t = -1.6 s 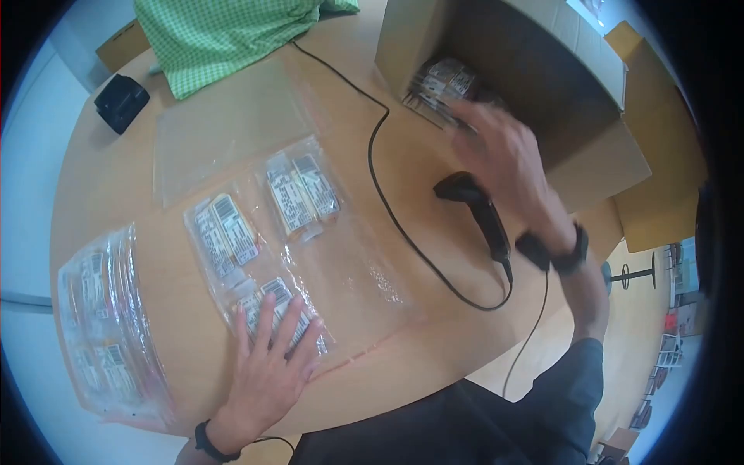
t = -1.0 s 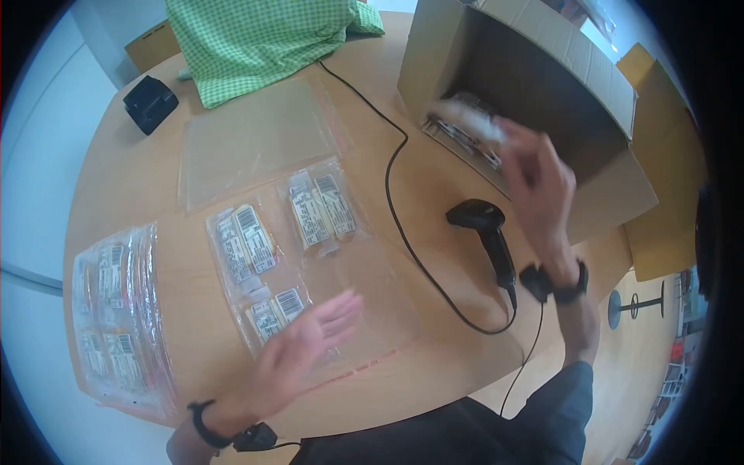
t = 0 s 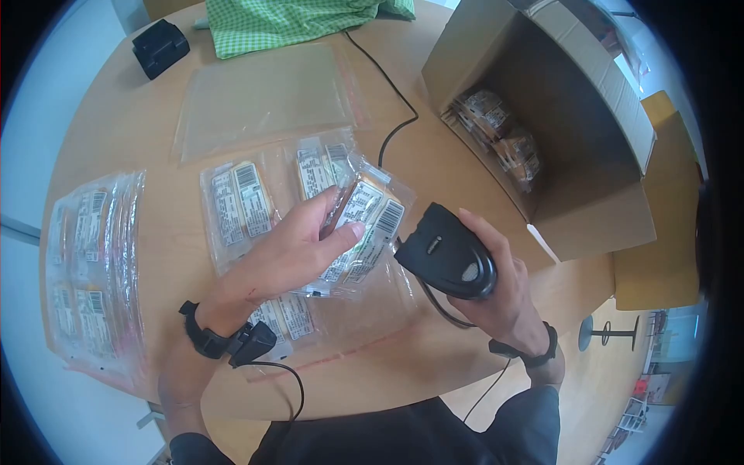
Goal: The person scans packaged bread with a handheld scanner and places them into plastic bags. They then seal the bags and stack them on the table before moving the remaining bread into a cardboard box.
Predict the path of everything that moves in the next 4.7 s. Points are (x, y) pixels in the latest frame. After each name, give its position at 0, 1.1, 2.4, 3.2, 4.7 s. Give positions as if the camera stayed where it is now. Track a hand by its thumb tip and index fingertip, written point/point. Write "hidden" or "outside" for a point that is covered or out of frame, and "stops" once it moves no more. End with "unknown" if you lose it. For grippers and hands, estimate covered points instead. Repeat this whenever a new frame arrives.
black handheld barcode scanner: (451, 256) (497, 234) stops
clear plastic bag with red seal strip: (308, 250) (308, 250) (314, 248) (299, 255) (269, 264)
packaged bread: (365, 230) (408, 267) (364, 277) (352, 277) (301, 314)
left hand: (364, 225)/(365, 208) (388, 259)/(403, 250) (339, 362)/(344, 329) (282, 363)/(274, 351) (221, 334)/(246, 340)
right hand: (445, 285)/(467, 211) (435, 295)/(445, 246) (411, 348)/(400, 335) (410, 317)/(415, 301) (377, 291)/(356, 271)

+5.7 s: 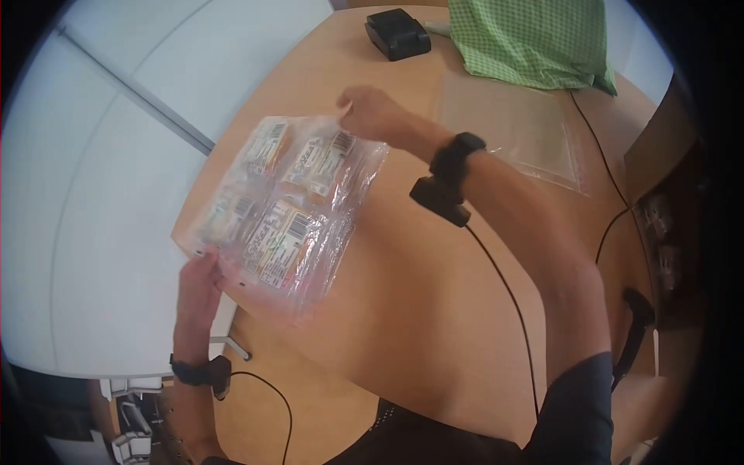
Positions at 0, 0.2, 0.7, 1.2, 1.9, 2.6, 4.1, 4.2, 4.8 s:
clear plastic bag with red seal strip: (509, 128) (509, 128) (509, 128) (512, 129) (496, 267) (492, 275) stops
packaged bread: hidden hidden hidden (664, 216) (664, 216) (614, 273) (543, 246) (544, 251) (629, 317)
left hand: (208, 243)/(219, 243) (214, 249)/(223, 251) (198, 264)/(203, 258) (343, 254)/(344, 191) (496, 328)/(530, 310) (643, 271)/(635, 270) (567, 235)/(564, 239) (561, 237)/(558, 242) (544, 341)/(537, 307)
right hand: (341, 115)/(339, 105) (346, 124)/(340, 118) (496, 143)/(497, 132) (568, 145)/(566, 139) (668, 269)/(683, 251) (621, 340)/(639, 307) (635, 322)/(651, 300) (636, 324)/(652, 302) (619, 358)/(642, 325)

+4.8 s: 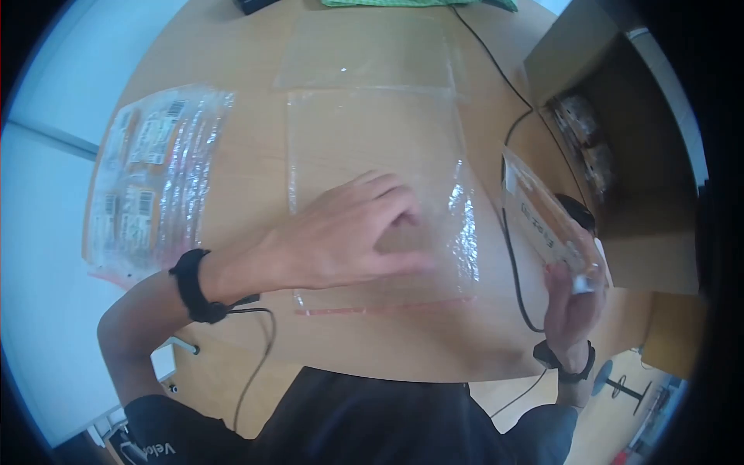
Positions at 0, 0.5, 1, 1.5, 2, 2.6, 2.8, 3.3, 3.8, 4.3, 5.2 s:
black handheld barcode scanner: (579, 216) (579, 216) (579, 216) (579, 216) (579, 216) (579, 216) (579, 216) (588, 226) (574, 223) (559, 220) (578, 231)
clear plastic bag with red seal strip: (379, 198) (392, 202) (395, 194) (398, 191) (397, 191) (406, 202) stops
packaged bread: (549, 221) (434, 367) (374, 227) (351, 160) (351, 121) (360, 124) stops
packaged bread: (577, 119) (577, 119) (577, 119) (577, 119) (577, 119) (579, 114) (589, 112) (514, 170) (484, 160) (484, 167) (533, 264)
left hand: (427, 263)/(412, 223) (416, 251)/(407, 242) (379, 315)/(371, 299) (392, 378)/(399, 324) (391, 373)/(403, 317) (407, 393)/(428, 354) (463, 323)/(467, 287) (517, 167)/(514, 145) (485, 160)/(483, 138) (491, 164)/(484, 141) (495, 307)/(490, 255)
right hand: (546, 270)/(570, 228) (460, 390)/(457, 388) (401, 324)/(384, 287) (377, 264)/(371, 212) (392, 299)/(383, 278) (580, 134)/(588, 134) (598, 131)/(602, 132) (566, 260)/(588, 244) (563, 245)/(596, 186) (551, 247)/(581, 184) (521, 274)/(547, 231)

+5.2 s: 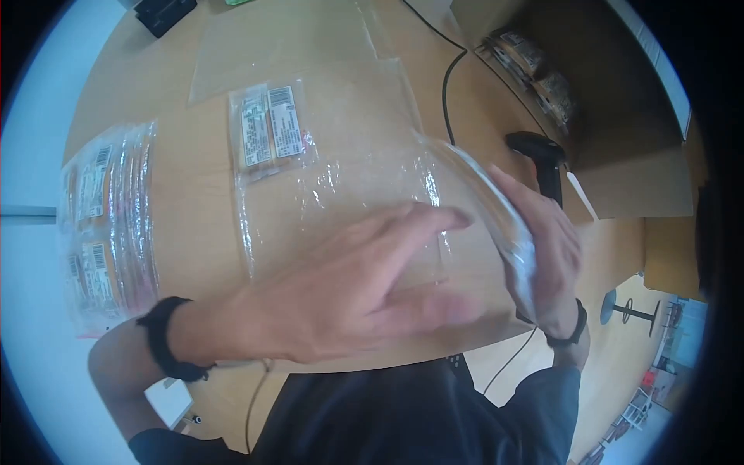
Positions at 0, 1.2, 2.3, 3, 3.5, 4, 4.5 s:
black handheld barcode scanner: (545, 164) (545, 164) (545, 164) (545, 164) (546, 155) (501, 167) (532, 156)
clear plastic bag with red seal strip: (335, 186) (334, 168) (347, 175) stops
packaged bread: (494, 221) (386, 165) (368, 96) stops
packaged bread: (555, 96) (555, 96) (558, 95) (471, 144) (380, 144) (398, 146) (331, 150)
left hand: (452, 285)/(438, 222) (348, 357)/(350, 307) (367, 357)/(370, 323) (483, 147)/(477, 140) (392, 135)/(392, 117) (411, 132)/(408, 124) (308, 118)/(329, 131)
right hand: (486, 234)/(501, 179) (400, 280)/(388, 236) (558, 100)/(568, 82) (498, 240)/(501, 190) (535, 177)/(548, 146) (502, 217)/(527, 117) (527, 168)/(548, 131)

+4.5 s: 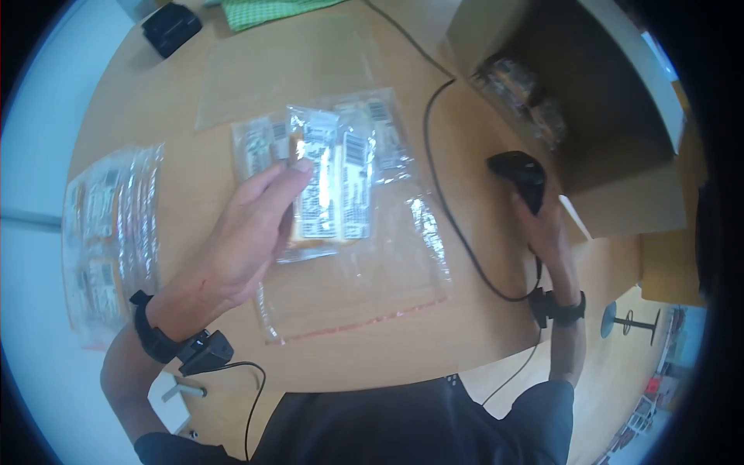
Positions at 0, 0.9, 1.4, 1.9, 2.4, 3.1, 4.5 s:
clear plastic bag with red seal strip: (339, 215) (334, 211) (325, 200) (327, 207) (324, 215) (321, 216) (330, 218)
packaged bread: (330, 184) (358, 372) (318, 255) (331, 267) (336, 271) (282, 272) (284, 271)
packaged bread: (511, 81) (511, 81) (511, 81) (511, 81) (511, 81) (511, 81) (472, 167)
left hand: (308, 162)/(328, 171) (327, 301)/(329, 288) (319, 316)/(332, 297) (313, 313)/(331, 291) (299, 314)/(315, 291) (274, 331)/(272, 322) (368, 99)/(423, 155)
right hand: (518, 196)/(539, 158) (406, 380)/(386, 368) (361, 324)/(343, 283) (357, 342)/(342, 303) (368, 330)/(342, 293) (333, 333)/(312, 290) (506, 222)/(504, 186)

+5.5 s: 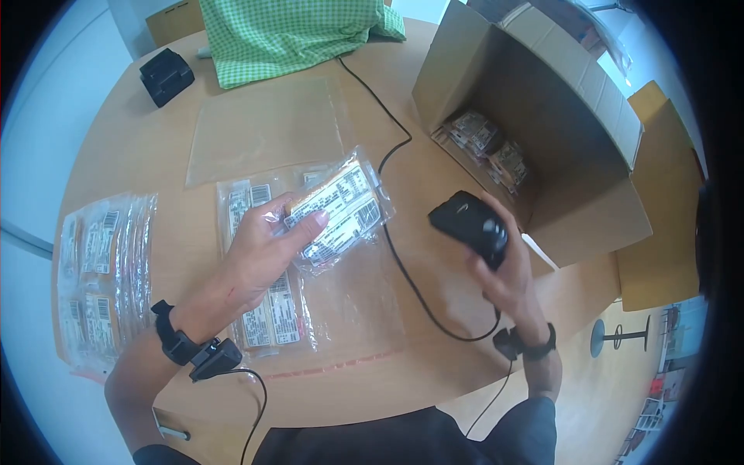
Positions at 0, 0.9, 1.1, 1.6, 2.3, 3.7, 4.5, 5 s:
black handheld barcode scanner: (472, 230) (504, 233) (507, 234) (503, 237) (496, 242) (496, 242) (496, 242) hidden
clear plastic bag with red seal strip: (307, 273) (307, 273) (307, 273) (307, 273) (307, 275) (302, 262) (289, 280) (274, 273)
packaged bread: (248, 206) (248, 206) (248, 206) (248, 206) (248, 206) (253, 217) (261, 216) (271, 201)
packaged bread: (319, 179) (319, 179) (319, 179) (319, 179) (319, 179) (326, 209) (335, 231) (341, 226)
packaged bread: (269, 312) (269, 312) (269, 312) (269, 312) (269, 312) (261, 307) (239, 304) (211, 297)
packaged bread: (337, 213) (317, 245) (327, 255) (463, 248) (355, 331) (348, 290) (330, 319) (307, 328)
left hand: (326, 215)/(329, 206) (298, 242)/(306, 239) (311, 257)/(319, 252) (375, 365)/(373, 311) (328, 337)/(325, 330) (249, 348)/(239, 348) (242, 339)/(256, 344) (207, 335)/(220, 336)
right hand: (470, 252)/(484, 196) (493, 237)/(499, 211) (497, 238)/(517, 206) (471, 280)/(476, 245) (371, 379)/(359, 357) (404, 320)/(408, 324) (387, 324)/(377, 314) (330, 184)/(341, 186)

